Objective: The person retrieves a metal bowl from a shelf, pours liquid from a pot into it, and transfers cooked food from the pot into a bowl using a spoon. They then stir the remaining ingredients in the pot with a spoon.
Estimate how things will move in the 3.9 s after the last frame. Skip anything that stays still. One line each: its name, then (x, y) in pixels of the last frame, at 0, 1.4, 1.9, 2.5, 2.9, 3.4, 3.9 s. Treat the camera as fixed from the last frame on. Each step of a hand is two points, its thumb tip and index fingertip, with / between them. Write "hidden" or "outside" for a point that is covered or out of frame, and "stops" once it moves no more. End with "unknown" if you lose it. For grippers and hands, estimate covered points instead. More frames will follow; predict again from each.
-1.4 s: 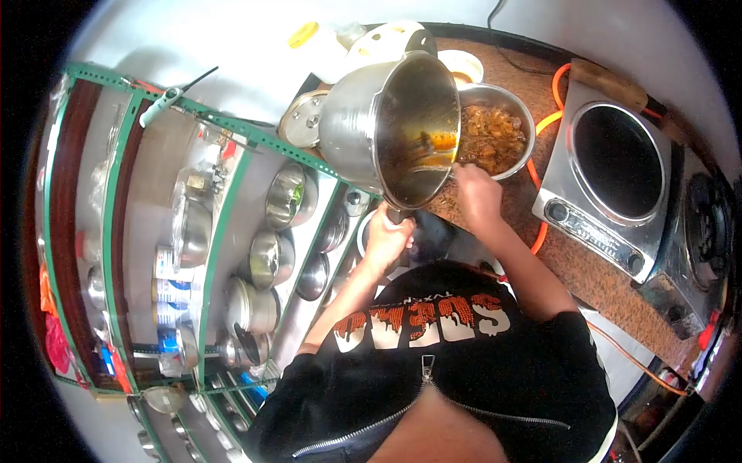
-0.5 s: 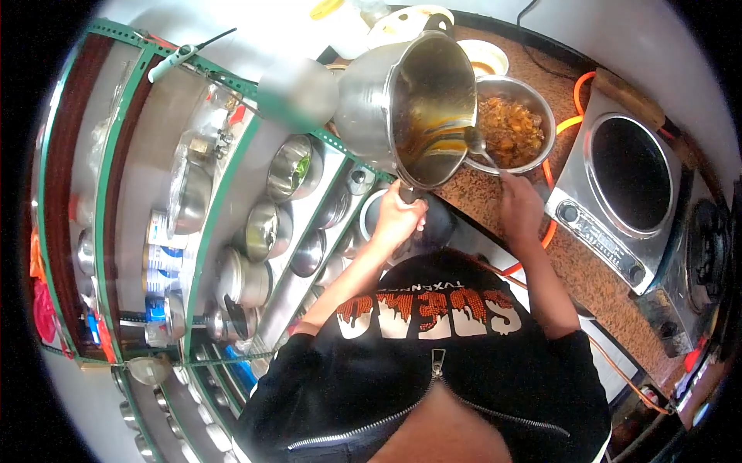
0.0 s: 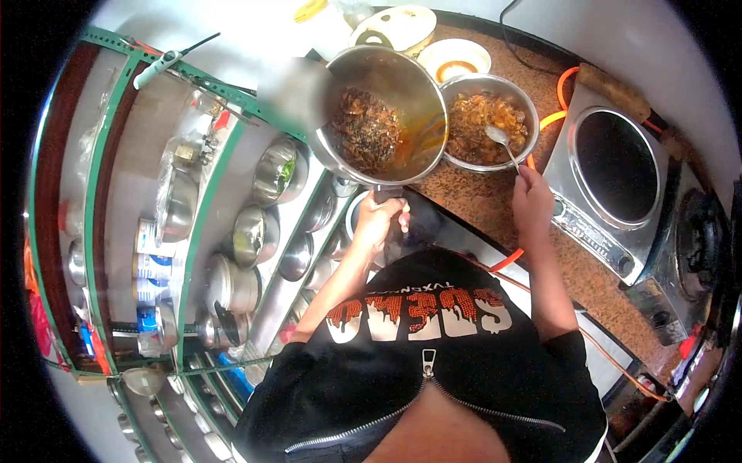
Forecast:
steel pressure cooker pot: (377, 118) (361, 144) (361, 143) (361, 147) stops
metal spoon: (504, 145) (479, 152) (471, 137) (394, 129) (382, 145) (379, 136) (383, 133)
left hand: (402, 202)/(399, 193) (378, 210)/(383, 211) (374, 209)/(380, 207) (374, 220)/(376, 225) (376, 225)/(375, 225) stops
right hand: (519, 177)/(522, 170) (498, 160)/(496, 160) (504, 151)/(501, 146) (427, 137)/(424, 133) (404, 148)/(403, 148) (395, 158)/(395, 155) (393, 155)/(395, 151)

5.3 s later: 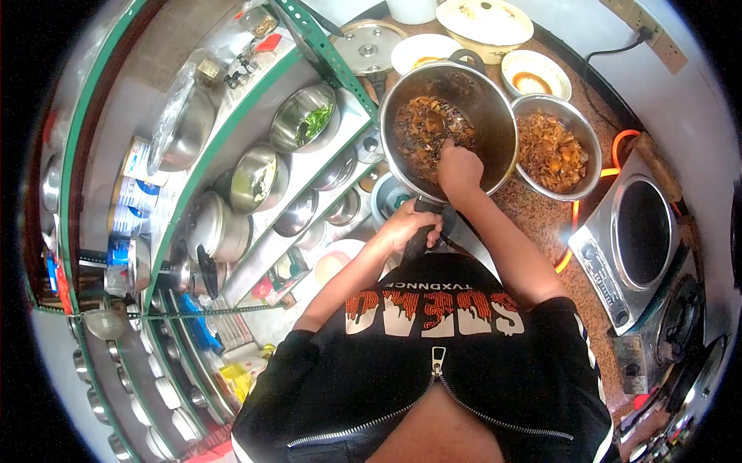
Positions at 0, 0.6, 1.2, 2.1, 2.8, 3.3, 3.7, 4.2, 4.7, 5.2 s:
steel pressure cooker pot: (448, 132) (448, 133) (447, 132) (447, 132) (444, 128) (441, 124) (437, 120) (434, 118) stops
metal spoon: (446, 126) (443, 139) (443, 134) (436, 141) (439, 145) (429, 145) (418, 145) (418, 127) (460, 129) (442, 121)
left hand: (439, 219)/(438, 217) (439, 218)/(439, 221) (437, 216)/(435, 222) (437, 216)/(436, 220) (433, 208)/(435, 212) (426, 201)/(429, 203) (422, 193)/(425, 196) (416, 189)/(425, 189) (416, 184)/(427, 187) (413, 174)/(417, 175)
right hand: (448, 157)/(453, 152) (451, 165)/(452, 158) (453, 158)/(454, 154) (448, 159)/(445, 144) (462, 156)/(463, 158) (450, 153)/(448, 153) (439, 152)/(438, 149) (450, 139)/(441, 138) (499, 143)/(493, 147) (477, 136)/(470, 137)

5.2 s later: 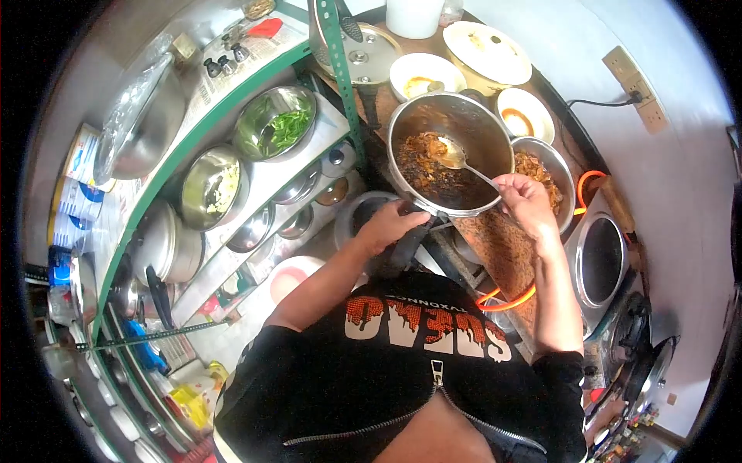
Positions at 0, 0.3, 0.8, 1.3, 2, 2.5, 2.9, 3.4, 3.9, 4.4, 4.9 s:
steel pressure cooker pot: (450, 154) (451, 152) (450, 153) (448, 155) (447, 151) (438, 167) (456, 189) stops
metal spoon: (466, 166) (473, 190) (522, 293) (538, 238) (458, 155) (429, 179) (421, 184) (431, 186) (430, 188) (430, 196) (438, 187)
left hand: (427, 214)/(423, 212) (429, 236)/(426, 237) (426, 235)/(426, 233) (424, 237)/(424, 233) (428, 218)/(432, 224) (405, 237)/(401, 244) (404, 257)/(401, 257) stops
right hand: (500, 187)/(492, 186) (530, 208)/(520, 204) (592, 254)/(581, 244) (585, 198)/(580, 201) (486, 177)/(485, 173) (461, 205)/(455, 188) (456, 217)/(445, 192) (463, 224)/(455, 198) (461, 225)/(453, 201) (456, 225)/(448, 201) (467, 224)/(458, 197)

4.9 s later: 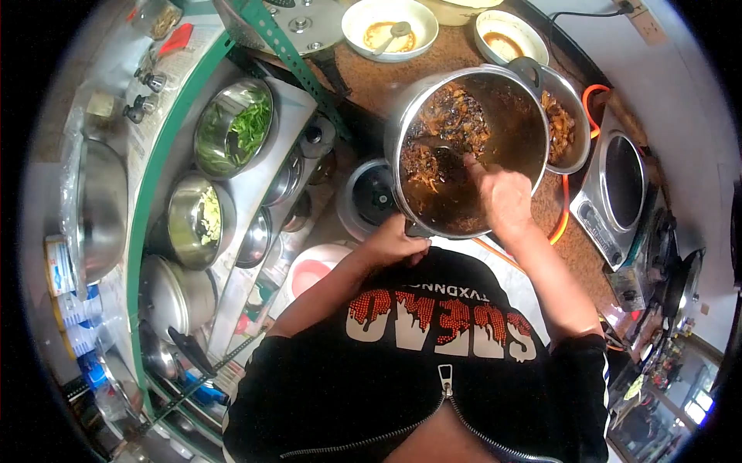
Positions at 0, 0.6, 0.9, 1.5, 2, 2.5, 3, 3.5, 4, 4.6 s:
metal spoon: (443, 147) (460, 153) (455, 154) (453, 167) (485, 137) (500, 141) (491, 175) (497, 153) (501, 152) (491, 155)
right hand: (488, 183)/(469, 155) (496, 192)/(481, 161) (490, 190)/(474, 162) (488, 194)/(477, 177) (502, 169)/(492, 142) (513, 176)/(507, 151) (506, 190)/(509, 193) (510, 171)/(511, 169) (514, 167)/(517, 181) (510, 179)/(511, 199)

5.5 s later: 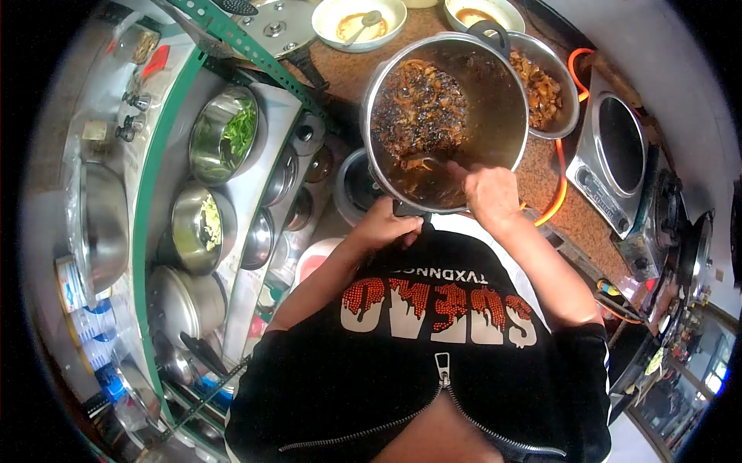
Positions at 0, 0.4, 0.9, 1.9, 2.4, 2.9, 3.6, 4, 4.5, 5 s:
metal spoon: (430, 161) (422, 157) (449, 151) (432, 158) (425, 159) (425, 142) (421, 156) (443, 136) (434, 129) (438, 124)
right hand: (471, 179)/(456, 160) (464, 176)/(446, 157) (482, 172)/(481, 175) (467, 186)/(464, 182) (461, 183)/(456, 180) (464, 169)/(454, 152) (462, 182)/(457, 178) (471, 167)/(467, 155) (466, 162)/(456, 140) (473, 160)/(460, 134)

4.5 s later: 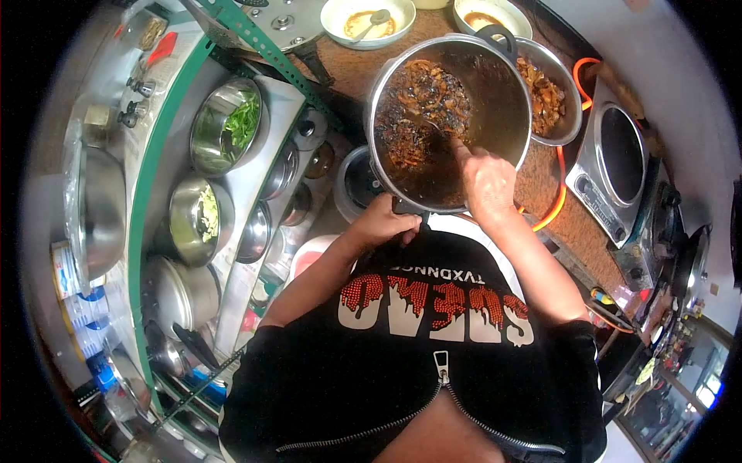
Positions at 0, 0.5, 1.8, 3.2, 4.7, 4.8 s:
steel pressure cooker pot: (449, 123) (446, 122) (421, 111) (409, 103) stops
metal spoon: (438, 130) (442, 125) (435, 80) (400, 93) (399, 100) (393, 104)
left hand: (419, 221)/(417, 221) (419, 218)/(415, 222) (408, 210)/(404, 219) (403, 196)/(402, 206) (401, 199)/(406, 196) (400, 199)/(406, 197)
right hand: (469, 164)/(459, 142) (475, 163)/(463, 136) (454, 105)/(453, 97) (412, 123)/(414, 104) (436, 127)/(435, 123) (431, 128)/(429, 124)

